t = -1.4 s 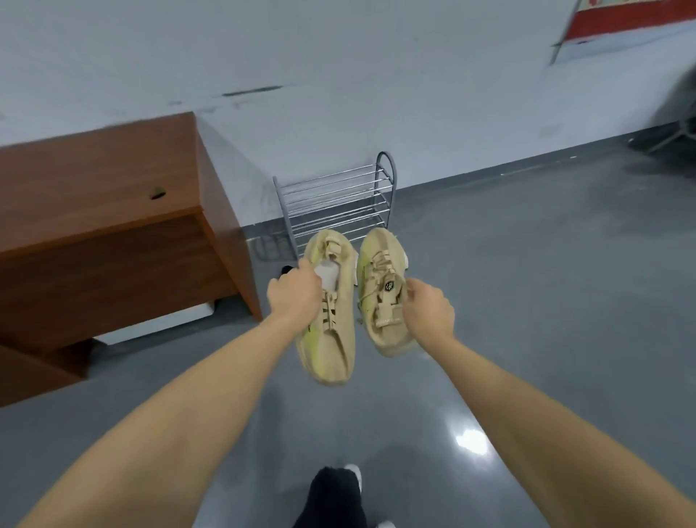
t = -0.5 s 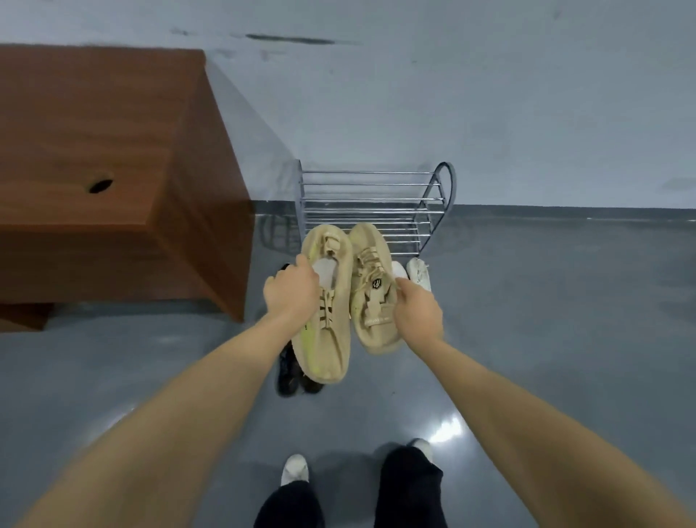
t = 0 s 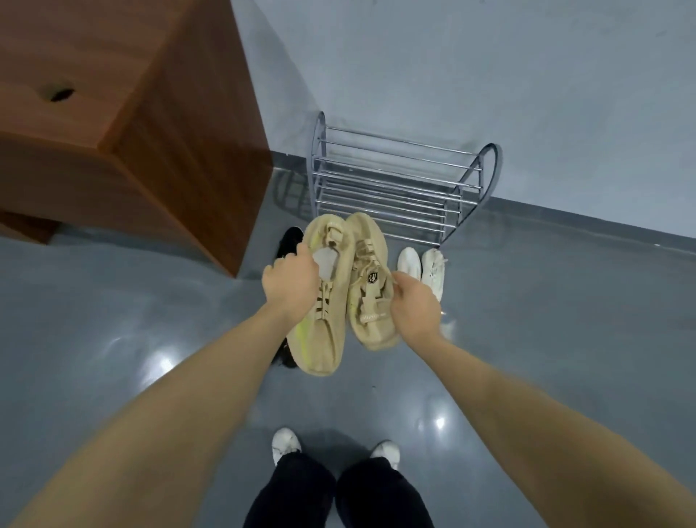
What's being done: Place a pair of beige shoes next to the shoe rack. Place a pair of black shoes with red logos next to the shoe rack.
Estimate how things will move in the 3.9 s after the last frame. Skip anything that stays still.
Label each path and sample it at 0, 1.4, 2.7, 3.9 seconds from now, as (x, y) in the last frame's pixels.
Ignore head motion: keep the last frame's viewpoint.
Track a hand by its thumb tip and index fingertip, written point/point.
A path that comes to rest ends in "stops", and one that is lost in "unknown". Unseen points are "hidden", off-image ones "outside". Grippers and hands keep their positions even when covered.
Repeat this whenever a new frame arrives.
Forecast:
beige sneaker with paper stuffing: (322, 295) (335, 337) (337, 347) (337, 347)
beige sneaker with round logo: (371, 282) (359, 338) (363, 342) (363, 342)
left hand: (304, 256)/(298, 256) (328, 319)/(325, 322) (334, 316)/(330, 312) outside
right hand: (404, 290)/(390, 289) (365, 340)/(367, 336) (373, 326)/(371, 321) (52, 467)/(52, 470)

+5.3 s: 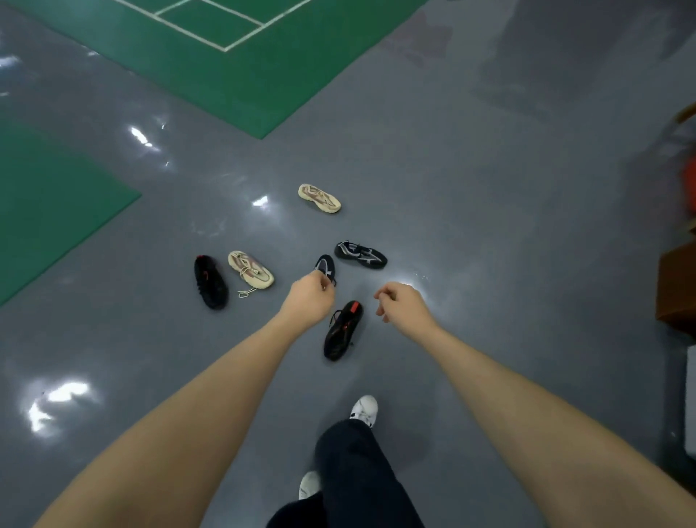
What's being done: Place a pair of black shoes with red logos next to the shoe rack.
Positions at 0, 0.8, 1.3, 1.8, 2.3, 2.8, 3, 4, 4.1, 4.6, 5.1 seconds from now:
black shoe with red logo: (343, 330) (343, 330) (343, 330) (341, 329) (315, 313) (263, 294) (243, 291) (203, 298) (203, 297) (208, 277) (207, 225)
black shoe with red logo: (210, 282) (210, 282) (210, 282) (210, 282) (210, 282) (210, 282) (210, 282) (215, 280) (214, 280) (227, 263) (238, 213)
left hand: (327, 284)/(327, 288) (328, 256)/(327, 259) (340, 305)/(335, 305) (337, 324)/(334, 315) (317, 308)/(304, 296) (258, 285)/(251, 280) (236, 282)/(230, 279) (187, 298)/(183, 297) (187, 298)/(183, 297) (190, 275)/(187, 274) (184, 217)/(187, 217)
right hand: (385, 296)/(374, 302) (364, 266)/(360, 268) (350, 318)/(357, 320) (351, 331)/(353, 328) (327, 312)/(323, 308) (274, 287)/(271, 286) (254, 282)/(251, 280) (223, 289)/(228, 283) (226, 287)/(228, 283) (240, 266)/(241, 264) (257, 214)/(258, 213)

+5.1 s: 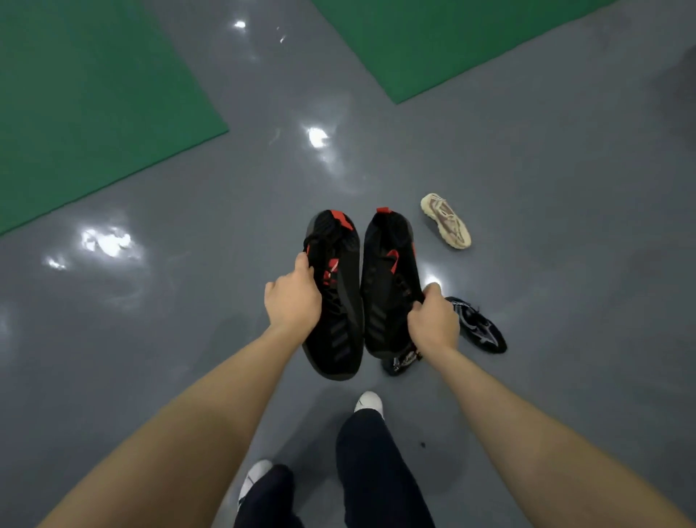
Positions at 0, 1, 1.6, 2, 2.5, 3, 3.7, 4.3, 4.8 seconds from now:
black shoe with red logo: (334, 294) outside hidden hidden hidden hidden outside outside outside
black shoe with red logo: (390, 284) outside hidden hidden hidden hidden outside outside outside
left hand: (304, 264)/(304, 257) outside unknown

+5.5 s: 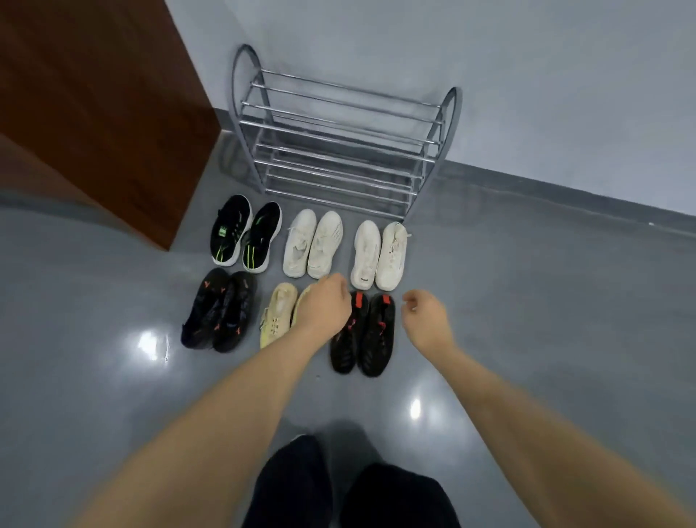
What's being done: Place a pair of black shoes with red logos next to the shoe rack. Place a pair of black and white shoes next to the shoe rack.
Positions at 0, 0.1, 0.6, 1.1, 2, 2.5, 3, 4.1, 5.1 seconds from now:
left hand: (340, 284)/(343, 288) (330, 277)/(337, 280) (95, 329)/(137, 314) unknown
right hand: (411, 304)/(404, 299) (405, 296)/(397, 290) (267, 288)/(253, 283) outside unknown

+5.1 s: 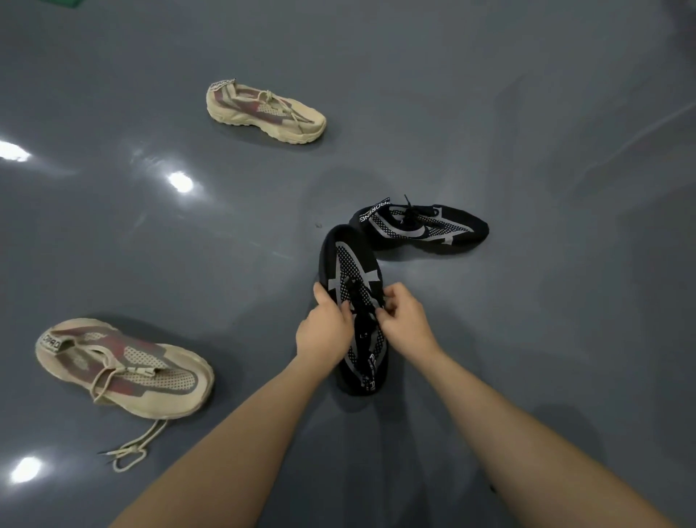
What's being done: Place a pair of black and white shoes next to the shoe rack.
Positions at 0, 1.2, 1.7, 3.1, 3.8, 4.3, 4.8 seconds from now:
black and white mesh shoe: (356, 309) (334, 277) (421, 243) hidden hidden hidden hidden
black and white mesh shoe: (421, 228) (408, 294) (512, 328) hidden hidden hidden hidden
left hand: (343, 300)/(314, 283) (319, 282)/(287, 253) (395, 233)/(361, 173) unknown
right hand: (376, 309)/(377, 301) (395, 296)/(382, 277) (528, 273)/(495, 231) unknown

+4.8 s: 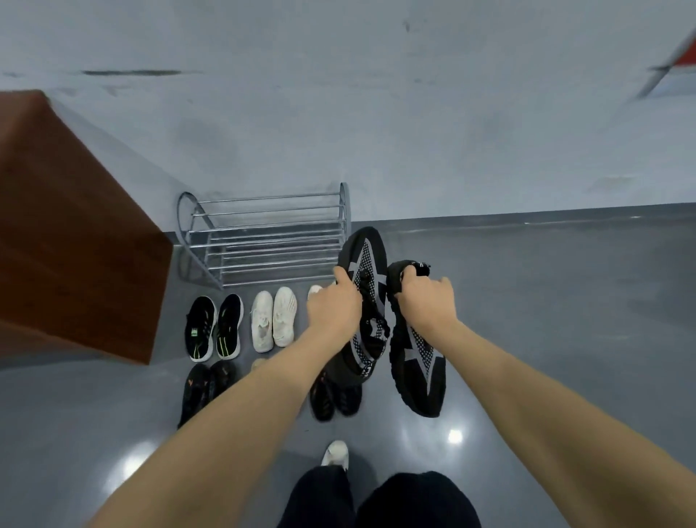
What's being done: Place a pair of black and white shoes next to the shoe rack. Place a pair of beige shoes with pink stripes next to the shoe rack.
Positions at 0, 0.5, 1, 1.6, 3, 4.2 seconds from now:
black and white mesh shoe: (362, 306) (394, 272) (380, 298) (373, 308) (380, 314) (380, 314)
black and white mesh shoe: (416, 339) (446, 279) (412, 302) (396, 308) (399, 314) (399, 314)
left hand: (348, 291)/(332, 270) (393, 246)/(381, 248) (374, 279)/(366, 275) (367, 303)/(362, 297) (342, 267)/(341, 270) outside
right hand: (406, 291)/(410, 282) (434, 245)/(432, 238) (407, 277)/(406, 273) (393, 293)/(389, 287) (370, 256)/(368, 260) outside

